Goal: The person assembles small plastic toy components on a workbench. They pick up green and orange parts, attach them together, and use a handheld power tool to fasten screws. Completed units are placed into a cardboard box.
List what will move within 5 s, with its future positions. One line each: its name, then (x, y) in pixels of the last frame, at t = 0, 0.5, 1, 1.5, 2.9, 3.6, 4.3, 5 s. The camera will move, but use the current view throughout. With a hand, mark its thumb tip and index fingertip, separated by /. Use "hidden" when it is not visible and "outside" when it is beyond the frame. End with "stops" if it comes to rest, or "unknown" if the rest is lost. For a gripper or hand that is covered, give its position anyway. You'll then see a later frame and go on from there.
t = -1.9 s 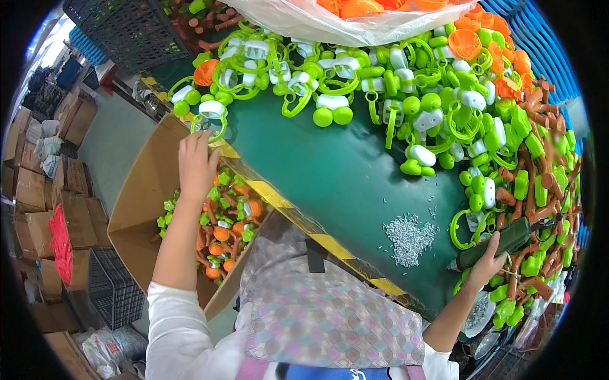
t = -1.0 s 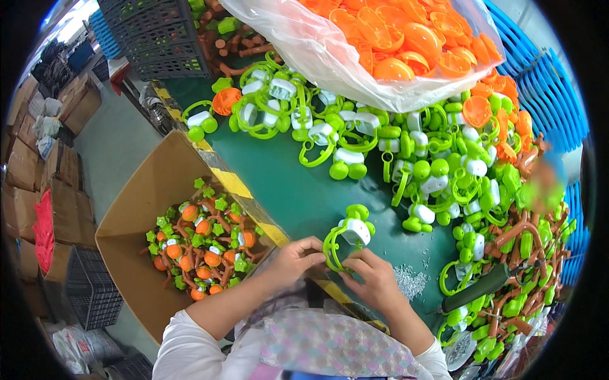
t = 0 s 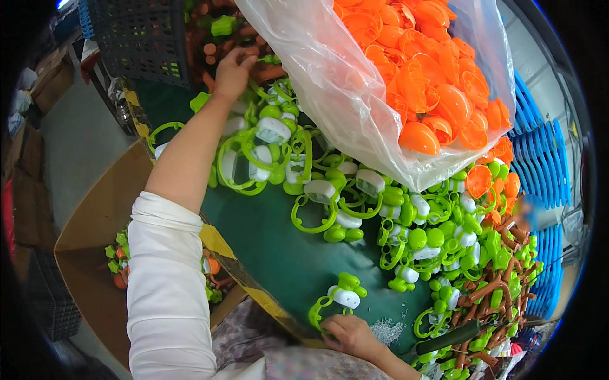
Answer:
green ring toy frame with white eye piece: (339, 302) (337, 300) (339, 299) (343, 293) (347, 280) (347, 284) (357, 300) (335, 284)
brown toy branch with green star: hidden hidden hidden hidden (288, 279) (299, 298) (312, 311) (310, 309)
left hand: (254, 58)/(250, 52) (255, 91)/(249, 88) (231, 36)/(208, 15) (228, 16)/(229, 2) (287, 280)/(298, 269) (303, 291)/(308, 284) (317, 319)/(328, 315) (314, 314)/(322, 311)
right hand: (323, 336)/(322, 327) (320, 333)/(320, 326) (321, 333)/(319, 324) (321, 323)/(324, 317) (329, 306)/(337, 301) (330, 319)/(330, 314) (366, 350)/(372, 344) (495, 366)/(493, 364)

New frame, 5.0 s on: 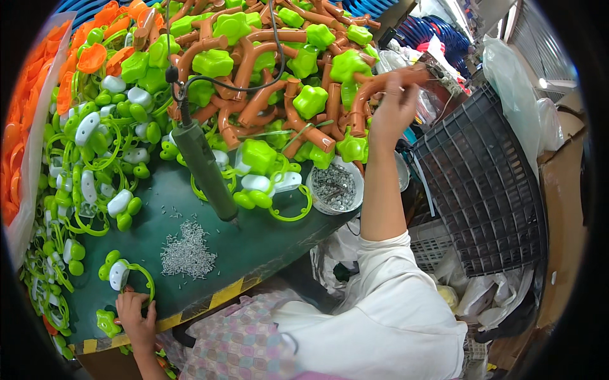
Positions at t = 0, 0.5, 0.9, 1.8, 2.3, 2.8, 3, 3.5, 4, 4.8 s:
brown toy branch with green star: (128, 315) (116, 326) (116, 326) (116, 326) (116, 326) (116, 326) (116, 326) (122, 322) (118, 318) (110, 316)
brown toy branch with green star: (379, 85) (187, 268) (140, 327) (174, 354) (179, 348) (187, 351) (137, 305) (144, 258) (150, 258) (124, 265)
left hand: (151, 306)/(145, 300) (183, 318)/(131, 283) (141, 347)/(125, 326) (164, 359)/(146, 334) (171, 352)/(161, 339) (171, 352)/(160, 336) (149, 317)/(129, 301) (153, 309)/(145, 303) (154, 307)/(147, 299) (142, 298)/(130, 288)
right hand: (389, 76)/(386, 78) (190, 281)/(198, 244) (155, 289)/(151, 292) (175, 354)/(163, 349) (183, 343)/(166, 336) (179, 344)/(170, 347) (161, 301)/(139, 292) (162, 258)/(146, 247) (160, 259)/(148, 241) (67, 107)/(70, 101)

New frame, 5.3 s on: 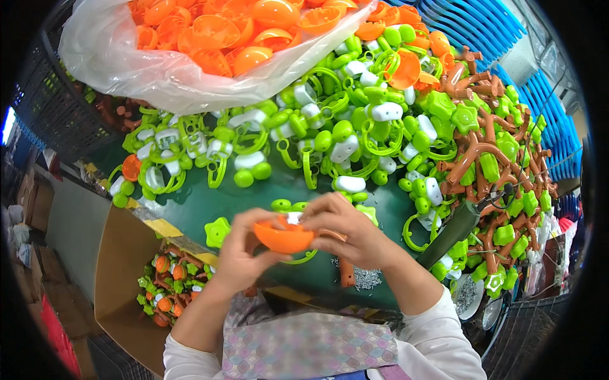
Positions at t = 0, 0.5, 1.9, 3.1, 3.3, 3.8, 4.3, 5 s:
green ring toy frame with white eye piece: (293, 224) (292, 221) (263, 205) (264, 219) (269, 224) (269, 222) (273, 225) (304, 251)
brown toy branch with green star: (234, 245) (240, 236) (217, 235) (207, 235) (214, 239) (214, 243) (207, 231) (261, 216)
brown toy branch with green star: (344, 249) (344, 249) (319, 246) (301, 250) (307, 267) (308, 271) (303, 279) (314, 303)
orange half-shell: (284, 237) (292, 265) (273, 237) (255, 245) (256, 249) hidden hidden hidden
orange half-shell with screw holes: hidden hidden hidden (265, 231) (274, 243) (271, 242) (265, 250) (292, 259)
left hand: (288, 262)/(268, 210) (279, 259)/(284, 248) (264, 235)/(260, 218) (264, 254)/(249, 221) (268, 259)/(256, 227) (270, 263)/(257, 230) (264, 255)/(255, 225) (293, 249)/(289, 233)
right hand: (313, 249)/(306, 236) (311, 277)/(311, 272) (238, 226)/(230, 210) (272, 245)/(258, 209) (287, 259)/(270, 221) (286, 266)/(269, 225) (275, 253)/(268, 210) (306, 274)/(278, 236)

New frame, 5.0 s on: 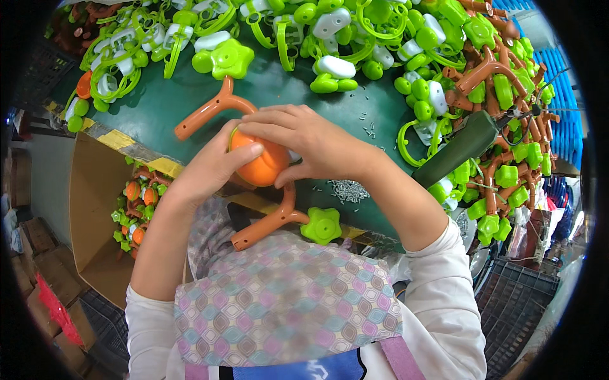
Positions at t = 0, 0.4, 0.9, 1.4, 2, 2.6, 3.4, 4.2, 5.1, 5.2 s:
green ring toy frame with white eye piece: (276, 147) (276, 150) (284, 140) (286, 137) (286, 138) (284, 142) (285, 143) (289, 135) (296, 137) (295, 136)
dark green electric screwdriver: (457, 151) (457, 151) (457, 151) (457, 151) (457, 151) (456, 148) (432, 138) (399, 192) (445, 173) (439, 168)
brown toy branch with green star: (222, 101) (225, 98) (233, 96) (234, 96) (233, 97) (231, 97) (230, 100) (235, 96) (240, 95) (240, 94)
orange half-shell with screw holes: (260, 157) (257, 156) (261, 151) (261, 150) (261, 152) (261, 153) (261, 155) (265, 151) (274, 145) (273, 146)
left hand: (261, 141)/(258, 126) (260, 140)/(253, 126) (262, 138)/(257, 125) (267, 141)/(260, 126) (267, 145)/(258, 125) (261, 147)/(255, 124) (264, 148)/(256, 126) (271, 141)/(265, 126) (281, 185)/(284, 166) (275, 181)/(276, 166)
right hand: (278, 177)/(241, 124) (276, 176)/(245, 127) (314, 190)/(314, 185) (281, 181)/(282, 173) (284, 182)/(291, 170) (453, 160)/(447, 145) (410, 121)/(419, 88) (296, 204)/(300, 159) (490, 219)/(437, 99) (486, 218)/(427, 86)

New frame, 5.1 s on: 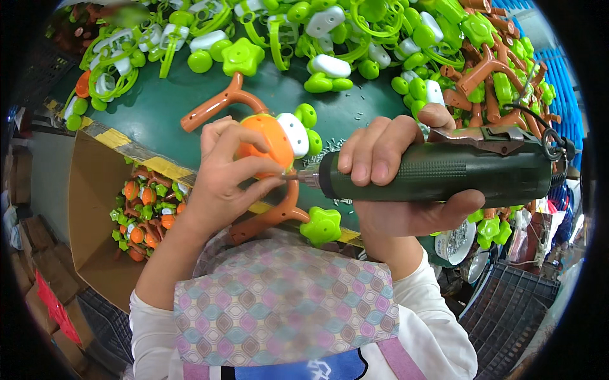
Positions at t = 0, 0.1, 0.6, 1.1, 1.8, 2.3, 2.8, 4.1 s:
dark green electric screwdriver: (436, 171) (427, 164) (399, 147) (352, 108) (437, 78) (442, 87) (389, 34) (447, 79)
left hand: (273, 186)/(276, 167) (267, 182)/(267, 166) (255, 174)/(253, 157) (287, 175)/(259, 115) (279, 168)/(255, 107) (280, 147)/(276, 117) (281, 152)/(254, 108) (278, 161)/(278, 135)
right hand: (487, 220)/(428, 94) (483, 220)/(415, 79) (470, 215)/(377, 61) (280, 188)/(247, 98) (405, 73)/(400, 56) (493, 126)/(423, 44) (436, 105)/(331, 23) (444, 85)/(420, 58)

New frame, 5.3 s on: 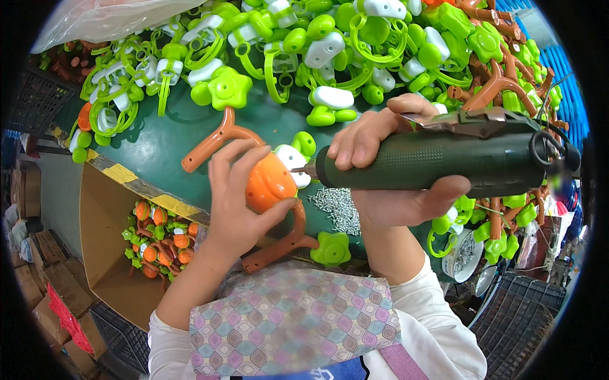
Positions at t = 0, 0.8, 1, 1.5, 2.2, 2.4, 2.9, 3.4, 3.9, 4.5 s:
green ring toy frame with white eye piece: (289, 168) (291, 159) (292, 167) (102, 233) hidden hidden hidden hidden hidden hidden
dark green electric screwdriver: (433, 160) (384, 146) (472, 194) (459, 171) (454, 167) stops
brown toy branch with green star: (226, 131) (231, 131) (229, 132) (87, 255) hidden hidden hidden hidden hidden hidden
brown toy branch with green star: (296, 239) (299, 240) (299, 238) (147, 244) hidden hidden hidden hidden hidden hidden
orange half-shell with screw holes: (269, 184) (277, 181) (277, 183) (108, 253) hidden hidden hidden hidden hidden hidden
green ring toy frame with white eye piece: (76, 142) (76, 142) (76, 142) (76, 142) (83, 135) (72, 143) (191, 191) (254, 169) (257, 168) (256, 161)
left hand: (287, 198)/(270, 155) (294, 197)/(275, 155) (295, 207)/(271, 156) (115, 247)/(92, 250) (91, 139)/(74, 131) (82, 145)/(72, 139) (150, 148)/(191, 160) (90, 63)/(84, 63) (72, 29)/(71, 33) (86, 137)/(73, 126)
right hand: (485, 193)/(387, 83) (351, 180)/(317, 105) (474, 236)/(418, 125) (466, 162)/(487, 159) (309, 167)/(298, 149) (291, 172)/(277, 156) (235, 231)/(210, 220) (271, 214)/(256, 205) (264, 216)/(253, 206) (262, 214)/(257, 204)

